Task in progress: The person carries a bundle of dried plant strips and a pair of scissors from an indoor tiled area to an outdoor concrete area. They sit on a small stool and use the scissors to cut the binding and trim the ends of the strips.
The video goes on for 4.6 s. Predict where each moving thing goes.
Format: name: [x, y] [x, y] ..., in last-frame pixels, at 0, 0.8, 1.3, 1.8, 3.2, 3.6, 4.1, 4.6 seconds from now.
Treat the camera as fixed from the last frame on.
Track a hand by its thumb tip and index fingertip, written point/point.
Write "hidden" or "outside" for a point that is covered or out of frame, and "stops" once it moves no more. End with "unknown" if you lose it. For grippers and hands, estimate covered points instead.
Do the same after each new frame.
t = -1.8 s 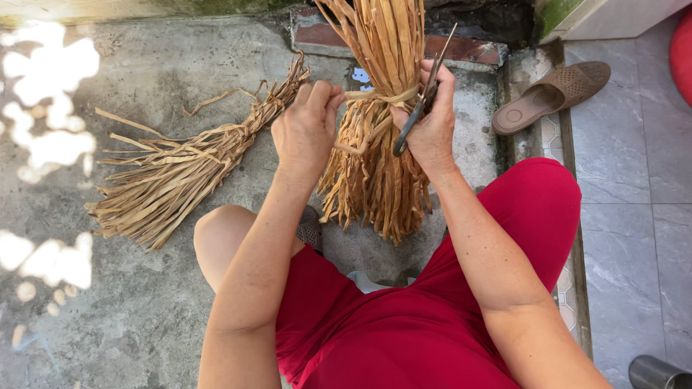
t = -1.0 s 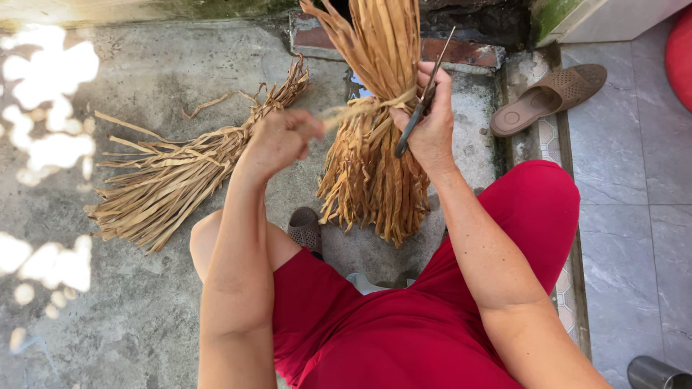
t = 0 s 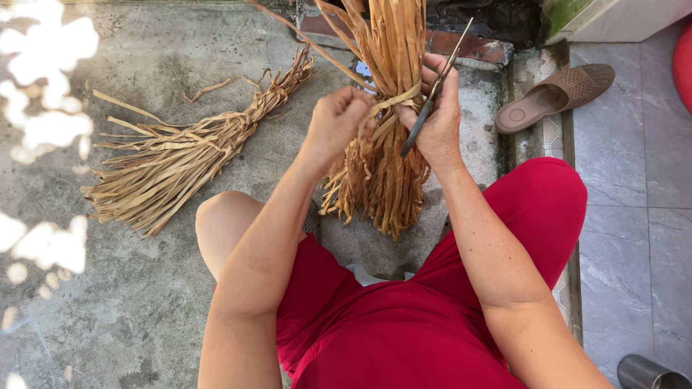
black-handled metal scissors: [432, 99] [422, 99] [454, 90] [449, 95] [449, 151] [463, 149] [496, 117] [381, 199]
thick bundle of dried plant strips: [387, 113] [374, 120] [358, 108] [358, 109] [127, 173] [250, 181] [249, 184] [248, 178]
single dried binding strip: [384, 105] [387, 117] [383, 113] [401, 123] [405, 180] [412, 169] [413, 132] [360, 218]
left hand: [365, 102]/[372, 107] [391, 125]/[372, 74] [383, 88]/[378, 71] [380, 99]/[380, 72] [228, 98]/[197, 90] [287, 149]/[276, 146] [324, 191]/[315, 181] [278, 215]/[254, 170]
right hand: [396, 104]/[427, 57] [378, 128]/[394, 75] [417, 96]/[424, 82] [420, 107]/[427, 91] [434, 164]/[446, 153] [445, 157]/[456, 142] [468, 123]/[484, 108] [372, 209]/[375, 200]

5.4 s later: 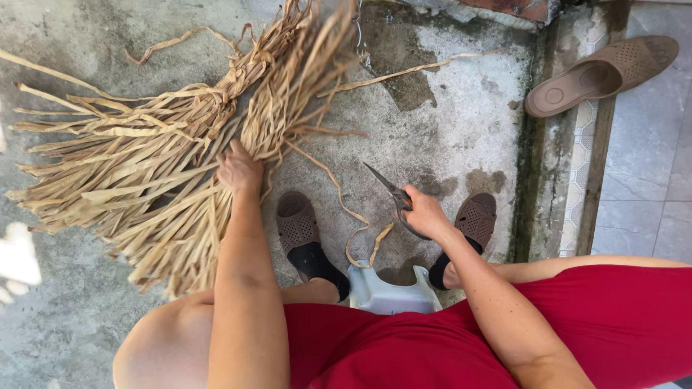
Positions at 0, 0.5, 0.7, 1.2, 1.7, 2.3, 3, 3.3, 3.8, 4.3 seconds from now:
black-handled metal scissors: [400, 199] [397, 196] [393, 200] [388, 202] [393, 203] [397, 203] [401, 214] [415, 232] stops
thick bundle of dried plant strips: [240, 162] [252, 175] stops
small handful of dried plant strips: hidden hidden hidden hidden [275, 199] [334, 194] [292, 160] [346, 115] [414, 111] [432, 133]
left hand: [262, 162]/[237, 148] [219, 131]/[216, 137] [245, 171]/[223, 166] [250, 200]/[229, 196] [293, 194]/[280, 195] [348, 175]/[363, 164] [312, 146]/[292, 93] [375, 100]/[357, 52] [450, 91]/[442, 33] [453, 117]/[458, 64]
right hand: [395, 212]/[400, 194] [391, 208]/[394, 186] [386, 210]/[390, 188] [378, 216]/[382, 192] [382, 209]/[389, 192] [397, 211]/[398, 195] [398, 224]/[401, 201] [503, 116]/[479, 96] [474, 164]/[441, 165] [481, 188]/[463, 189]

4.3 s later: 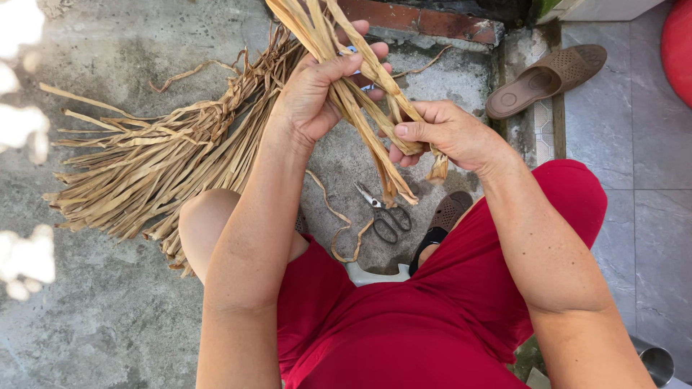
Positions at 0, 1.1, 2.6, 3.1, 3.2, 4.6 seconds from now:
small handful of dried plant strips: [351, 81] [362, 81] [370, 78] [353, 134] [341, 131] [318, 123]
left hand: [356, 58]/[362, 27] [368, 61]/[366, 36] [356, 90]/[330, 71] [383, 139]/[376, 116] [378, 128]/[371, 125] [340, 97]/[356, 106]
right hand: [399, 127]/[392, 136] [380, 127]/[373, 122] [394, 141]/[388, 137] [433, 85]/[417, 93] [471, 59]/[458, 75] [380, 174]/[387, 173]

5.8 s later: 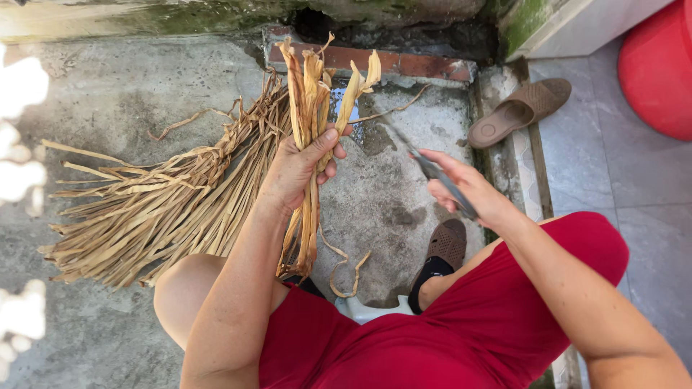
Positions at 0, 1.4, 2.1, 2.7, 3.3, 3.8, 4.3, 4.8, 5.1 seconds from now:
black-handled metal scissors: [430, 170] [430, 167] [457, 165] [438, 173] [434, 173] [433, 168] [445, 163] [435, 165] [461, 145]
small handful of dried plant strips: [309, 157] [338, 171] [339, 174] [331, 168] [332, 171] [337, 176] [334, 182] [336, 183] [343, 181]
left hand: [332, 132]/[342, 132] [370, 156]/[370, 157] [372, 163]/[370, 152] [367, 167]/[364, 157] [365, 170]/[362, 164] [367, 167]/[360, 163] [361, 167]/[351, 162] [365, 167]/[358, 165] [378, 171]/[373, 166]
right hand: [424, 193]/[414, 159] [414, 200]/[430, 157] [432, 190]/[442, 158] [422, 198]/[426, 171] [420, 196]/[425, 178] [412, 195]/[430, 158] [425, 187]/[437, 152] [417, 189]/[426, 164] [432, 168]/[446, 137]

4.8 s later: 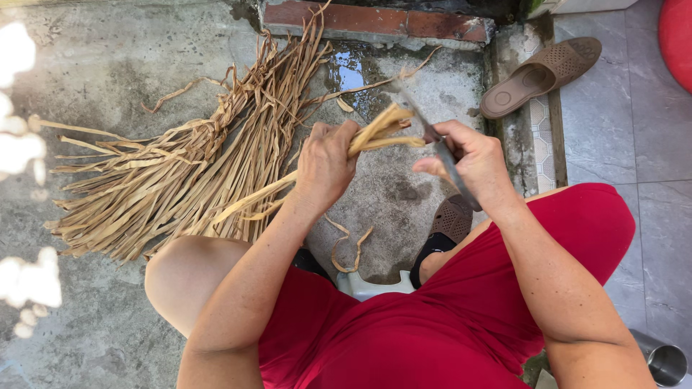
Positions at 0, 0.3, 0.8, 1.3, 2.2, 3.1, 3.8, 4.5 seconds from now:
black-handled metal scissors: [437, 140] [465, 119] [427, 119] [570, 69] [527, 104] [462, 149] [449, 141] [481, 143]
small handful of dried plant strips: [330, 160] [337, 158] [366, 161] [413, 111] [381, 125] [316, 132] [336, 151] [307, 153]
left hand: [361, 142]/[353, 141] [374, 147]/[370, 141] [390, 150]/[381, 133] [345, 125]/[340, 120] [320, 101]/[342, 97] [338, 128]/[353, 118] [357, 154]/[352, 143] [330, 159]/[319, 166]
right hand: [415, 168]/[426, 139] [432, 145]/[449, 109] [397, 148]/[409, 103] [532, 65]/[560, 38] [488, 109]/[513, 85] [443, 169]/[448, 127] [427, 173]/[439, 136] [455, 176]/[464, 140]

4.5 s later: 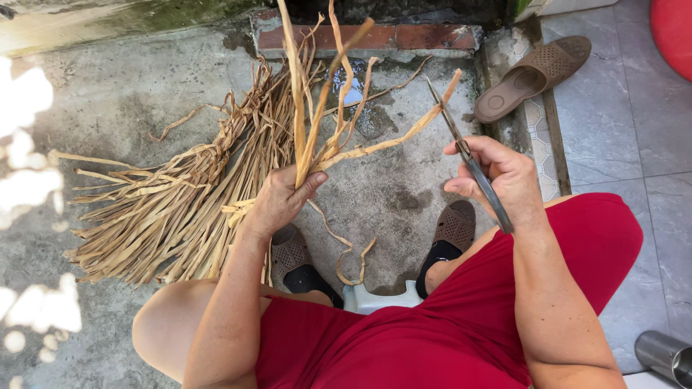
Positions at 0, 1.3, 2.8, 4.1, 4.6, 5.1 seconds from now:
black-handled metal scissors: [466, 153] [411, 157] [446, 134] [485, 123] [466, 130] [447, 138]
small handful of dried plant strips: [301, 173] [290, 208] [296, 210] [310, 213] [295, 163] [303, 158]
left hand: [323, 177]/[313, 184] [308, 227]/[329, 240] [311, 235]/[336, 247] [321, 233]/[354, 233] [313, 165]/[332, 156] [319, 159]/[332, 150]
right hand: [443, 187]/[450, 152] [421, 177]/[389, 160] [442, 153]/[426, 132] [473, 92]/[462, 99] [460, 113]/[455, 111] [430, 140]/[433, 128]

